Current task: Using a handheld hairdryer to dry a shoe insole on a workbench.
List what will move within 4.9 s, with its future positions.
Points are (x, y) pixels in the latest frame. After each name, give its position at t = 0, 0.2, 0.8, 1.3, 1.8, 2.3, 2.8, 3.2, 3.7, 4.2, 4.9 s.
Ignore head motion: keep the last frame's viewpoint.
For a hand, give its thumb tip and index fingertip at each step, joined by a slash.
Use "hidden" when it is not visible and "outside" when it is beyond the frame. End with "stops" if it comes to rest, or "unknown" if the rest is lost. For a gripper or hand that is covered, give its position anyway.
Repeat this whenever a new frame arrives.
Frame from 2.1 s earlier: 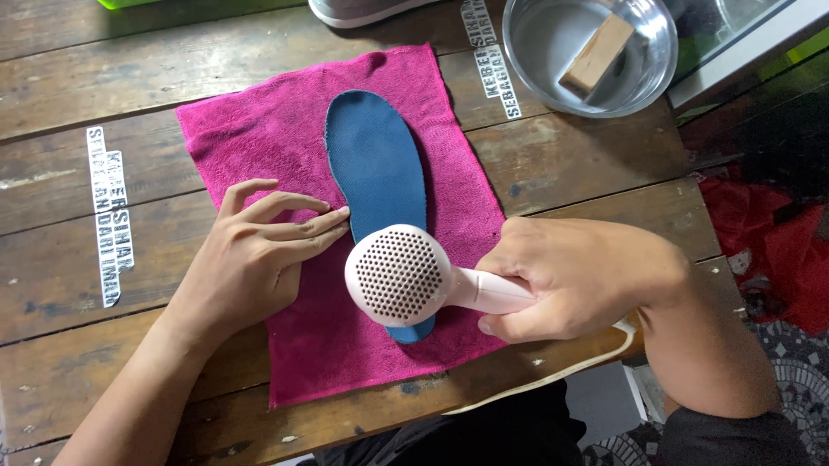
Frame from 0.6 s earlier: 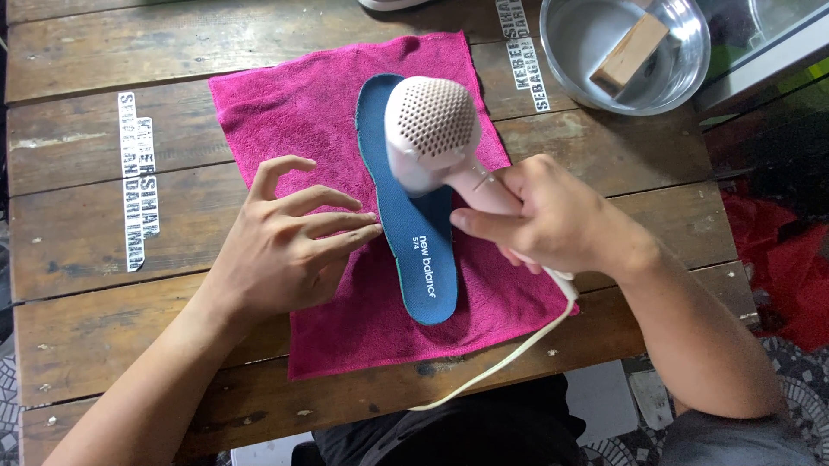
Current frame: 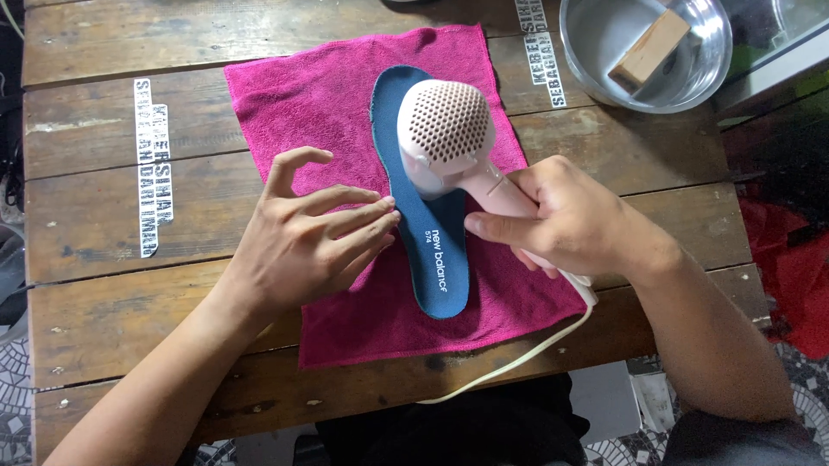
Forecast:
pale pink hairdryer: (459, 151) (453, 148) (458, 136) (460, 134) (458, 134) (447, 145) (445, 136) (444, 136) (459, 131) (451, 147) (458, 141)
left hand: (394, 226)/(401, 227) (398, 233)/(402, 232) (393, 234)/(403, 236) (387, 245)/(404, 237) (381, 252)/(404, 243) (382, 252)/(404, 243) (381, 253)/(405, 242) (399, 255)/(405, 250) (427, 290)/(445, 282) (437, 296)/(432, 294) (450, 308)/(447, 286)
right hand: (467, 227)/(518, 241) (458, 221)/(509, 239) (457, 211)/(505, 236) (458, 212)/(510, 233) (459, 211)/(508, 234) (448, 219)/(505, 236) (447, 211)/(495, 238) (446, 212)/(492, 238) (459, 209)/(504, 240) (453, 221)/(504, 246) (457, 214)/(511, 249)

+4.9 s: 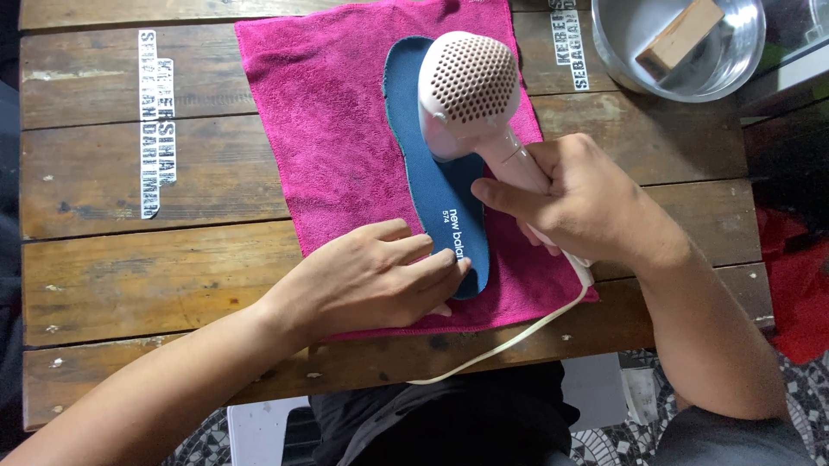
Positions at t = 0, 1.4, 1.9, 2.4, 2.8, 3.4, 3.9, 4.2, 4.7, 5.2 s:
pale pink hairdryer: (481, 113) (461, 85) (441, 66) (434, 48) (432, 63) (433, 65) (425, 66) (432, 53) (425, 60) (418, 60)
left hand: (459, 286)/(457, 263) (421, 236)/(427, 196) stops
right hand: (473, 190)/(527, 230) (458, 160)/(527, 180) (441, 134)/(508, 150) (430, 114)/(479, 147) (434, 132)/(495, 154) (435, 129)/(497, 153) (430, 133)/(490, 152) (428, 118)/(485, 147) (427, 124)/(483, 148) (419, 120)/(471, 160)

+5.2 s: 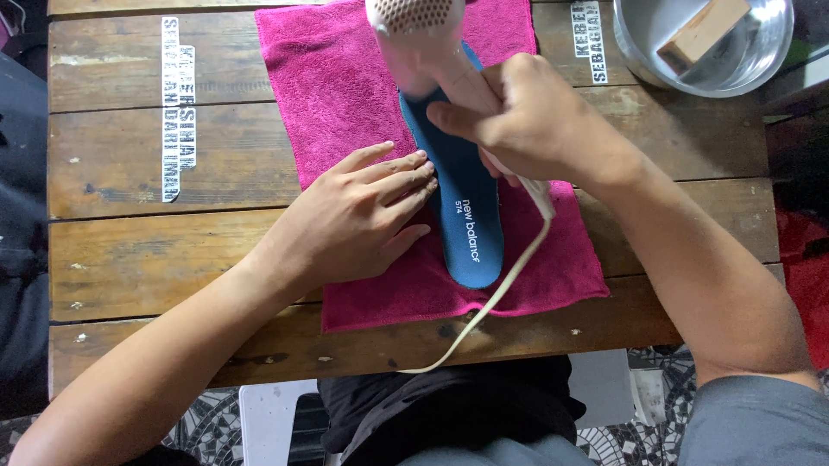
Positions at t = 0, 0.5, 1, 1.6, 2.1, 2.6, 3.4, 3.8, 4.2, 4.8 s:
pale pink hairdryer: (435, 50) (461, 38) (449, 44) (461, 38) (471, 43) (513, 93) (516, 83) (507, 70) (484, 52) (475, 38)
right hand: (435, 111)/(485, 151) (452, 102)/(501, 133) (448, 106)/(487, 152) (447, 90)/(496, 135) (470, 109)/(529, 137) (506, 168)/(554, 207) (502, 157)/(553, 205) (498, 141)/(556, 188) (477, 117)/(546, 126) (460, 88)/(515, 109)

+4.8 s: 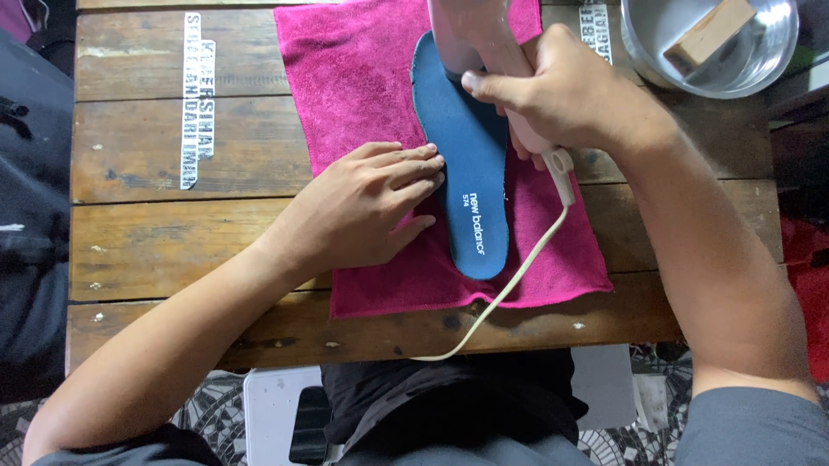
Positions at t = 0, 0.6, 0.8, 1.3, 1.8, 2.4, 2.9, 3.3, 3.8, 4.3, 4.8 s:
pale pink hairdryer: (487, 32) (476, 34) (506, 70) (516, 142) (524, 186) (521, 205) (505, 232) (510, 181) (489, 36) (468, 11) (474, 19)
left hand: (433, 218)/(442, 180) (433, 217)/(445, 182) (434, 213)/(443, 183) (438, 207)/(442, 184) (440, 205)/(440, 183) (455, 203)/(436, 186) (438, 187)/(440, 185) (393, 179)/(437, 184) (412, 192)/(442, 187) (412, 184)/(437, 183) (414, 183)/(439, 184)
right hand: (470, 82)/(524, 103) (472, 120)/(510, 142) (497, 150)/(551, 167) (528, 225)/(585, 236) (545, 271)/(604, 263) (547, 289)/(613, 267) (546, 310)/(600, 280) (538, 256)/(585, 252) (495, 117)/(534, 118) (449, 63)/(493, 112) (458, 63)/(507, 114)

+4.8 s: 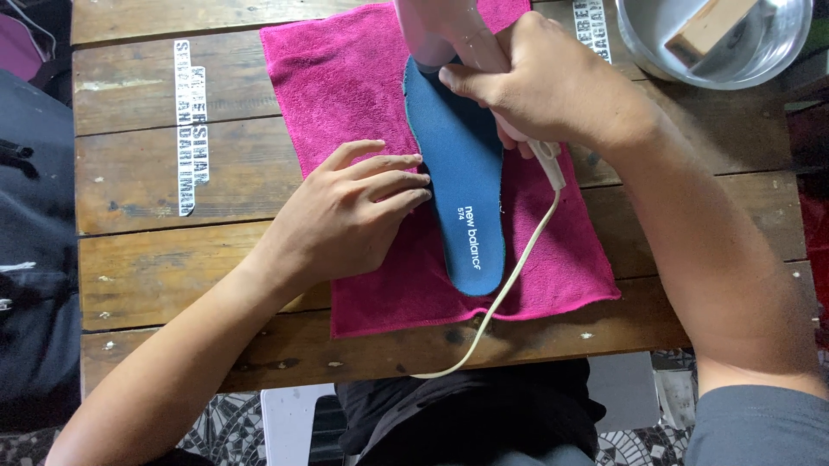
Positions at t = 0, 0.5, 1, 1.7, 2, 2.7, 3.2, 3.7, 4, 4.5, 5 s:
pale pink hairdryer: (457, 28) (462, 30) (471, 36) (488, 62) (497, 59) (542, 114) (539, 150) (540, 170) (538, 205) (537, 253) (527, 227)
left hand: (406, 199)/(432, 199) (411, 201)/(431, 196) (410, 202)/(431, 197) (421, 216)/(431, 200) (420, 216)/(430, 198) (422, 210)/(429, 199) (444, 239)/(448, 235) (458, 250)/(444, 249) (450, 256)/(433, 251) (430, 208)/(440, 198) (384, 198)/(428, 200)
right hand: (444, 74)/(498, 123) (443, 66)/(483, 91) (456, 74)/(501, 111) (492, 128)/(579, 137) (506, 131)/(581, 156) (543, 194)/(587, 209) (551, 239)/(606, 243) (548, 261)/(622, 249) (558, 301)/(619, 276) (576, 336)/(627, 295) (564, 311)/(611, 281)

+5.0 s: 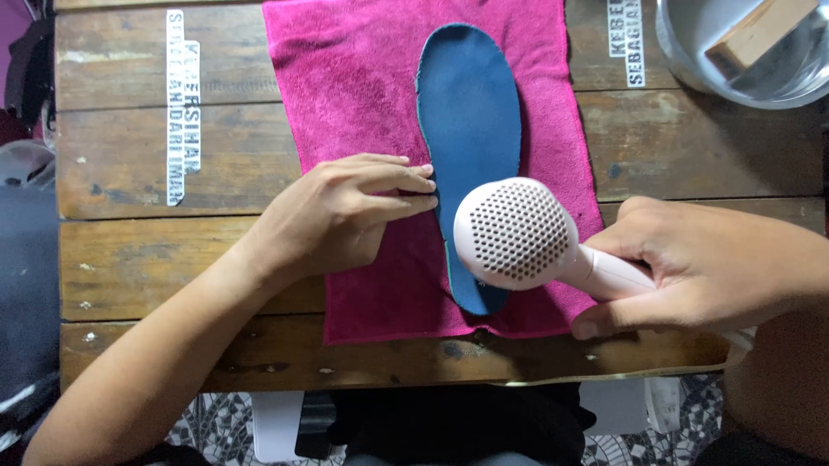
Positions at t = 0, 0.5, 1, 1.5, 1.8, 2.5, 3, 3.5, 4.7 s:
pale pink hairdryer: (539, 242) (535, 146) (544, 99) (552, 86) (543, 80) (514, 91) (508, 93) (507, 97) (503, 102)
right hand: (572, 337)/(624, 308) (540, 243)/(608, 247) (533, 179)/(568, 204) (542, 151)/(552, 166) (544, 181)/(539, 136) (519, 202)/(506, 141) (510, 206)/(497, 148) (509, 209)/(494, 161) (506, 217)/(492, 179)

